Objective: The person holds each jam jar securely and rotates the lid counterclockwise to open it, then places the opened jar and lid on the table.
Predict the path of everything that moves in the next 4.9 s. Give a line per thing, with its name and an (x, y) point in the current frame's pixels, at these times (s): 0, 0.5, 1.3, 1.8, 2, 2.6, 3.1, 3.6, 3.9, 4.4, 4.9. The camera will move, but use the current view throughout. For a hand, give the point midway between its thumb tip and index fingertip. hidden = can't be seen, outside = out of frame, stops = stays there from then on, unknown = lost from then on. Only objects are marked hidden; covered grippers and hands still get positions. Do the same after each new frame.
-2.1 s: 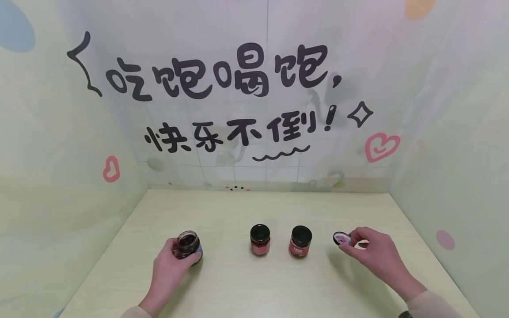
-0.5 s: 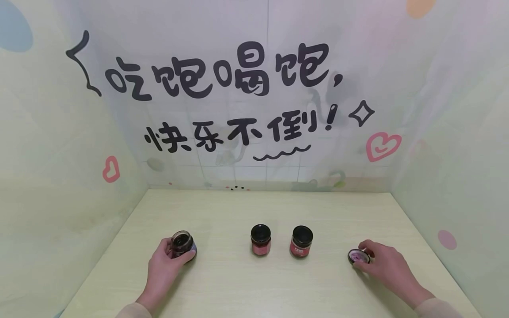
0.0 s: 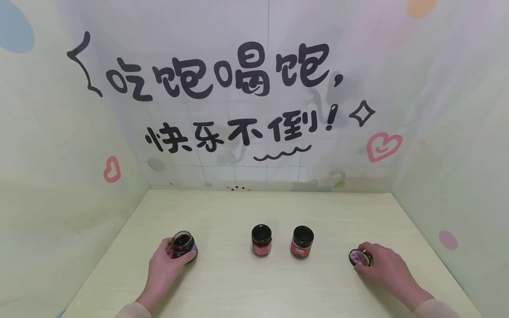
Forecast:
left hand: (181, 245) (181, 245) (176, 234) (179, 226) (180, 225) (195, 222) (213, 226) (226, 230) (232, 231) (241, 232) (248, 236)
right hand: (349, 259) (348, 259) (349, 241) (342, 230) (337, 225) (325, 219) (312, 218) (300, 219) (295, 220) (286, 223) (275, 228)

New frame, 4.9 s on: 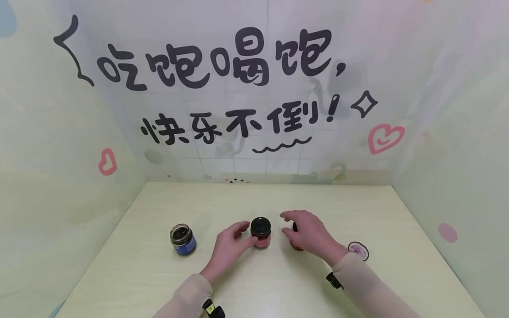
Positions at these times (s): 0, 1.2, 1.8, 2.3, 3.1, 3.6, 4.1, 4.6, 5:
red jam jar with pink label: (261, 237) (261, 236) (260, 237) (258, 239) (255, 241) (254, 242) (253, 244) (253, 245) (254, 248)
left hand: (247, 230) (253, 234) (254, 235) (253, 236) (248, 237) (249, 239) (248, 240) (249, 243) (253, 246)
right hand: (274, 222) (263, 230) (261, 231) (260, 232) (257, 232) stops

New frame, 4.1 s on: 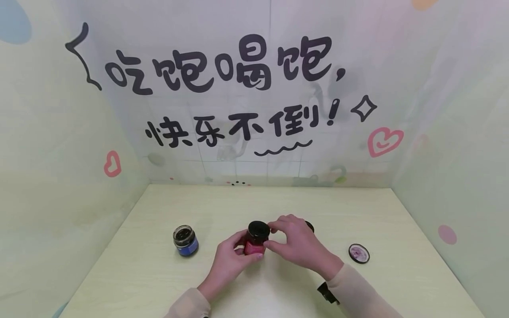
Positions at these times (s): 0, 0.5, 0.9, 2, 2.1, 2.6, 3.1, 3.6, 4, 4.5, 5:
red jam jar with pink label: (255, 244) (255, 245) (257, 248) (257, 252) (257, 252) (257, 253) (258, 253) (258, 255) stops
black lid with white inside: (259, 229) (261, 229) (265, 232) (266, 237) (265, 237) (266, 238) stops
left hand: (251, 241) (251, 243) (256, 246) (256, 253) (256, 253) (256, 255) stops

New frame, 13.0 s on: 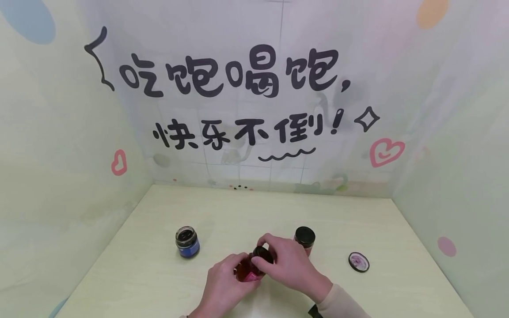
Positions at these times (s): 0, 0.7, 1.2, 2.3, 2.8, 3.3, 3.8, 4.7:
red jam jar with pink label: (250, 268) (242, 261) (235, 257) (219, 259) (212, 261) (205, 261) (201, 260) (196, 262)
black lid with white inside: (263, 255) (262, 254) (268, 256) (320, 250) (344, 250) (366, 252) (381, 255) (385, 266)
left hand: (250, 268) (242, 263) (231, 259) (217, 261) (210, 262) (205, 263) (200, 262) (196, 262)
right hand: (249, 254) (248, 254) (256, 258) (308, 251) (331, 250) (353, 254) (373, 261) (376, 271)

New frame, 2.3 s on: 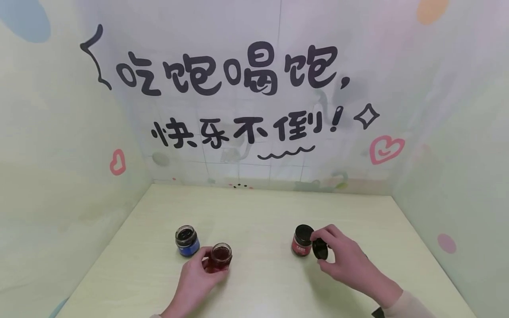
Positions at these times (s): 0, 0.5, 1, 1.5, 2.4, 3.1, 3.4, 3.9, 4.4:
red jam jar with pink label: (218, 259) (211, 261) (205, 261) (200, 260) stops
black lid with white inside: (320, 249) (344, 248) (366, 250) (381, 253) (385, 263) (384, 269) (384, 270) stops
left hand: (217, 260) (210, 261) (204, 262) (200, 261) (196, 261) (195, 260) (190, 254) (191, 239) (215, 236)
right hand: (308, 250) (331, 248) (353, 252) (373, 259) (375, 269) (372, 270) (373, 269) (361, 247) (342, 232)

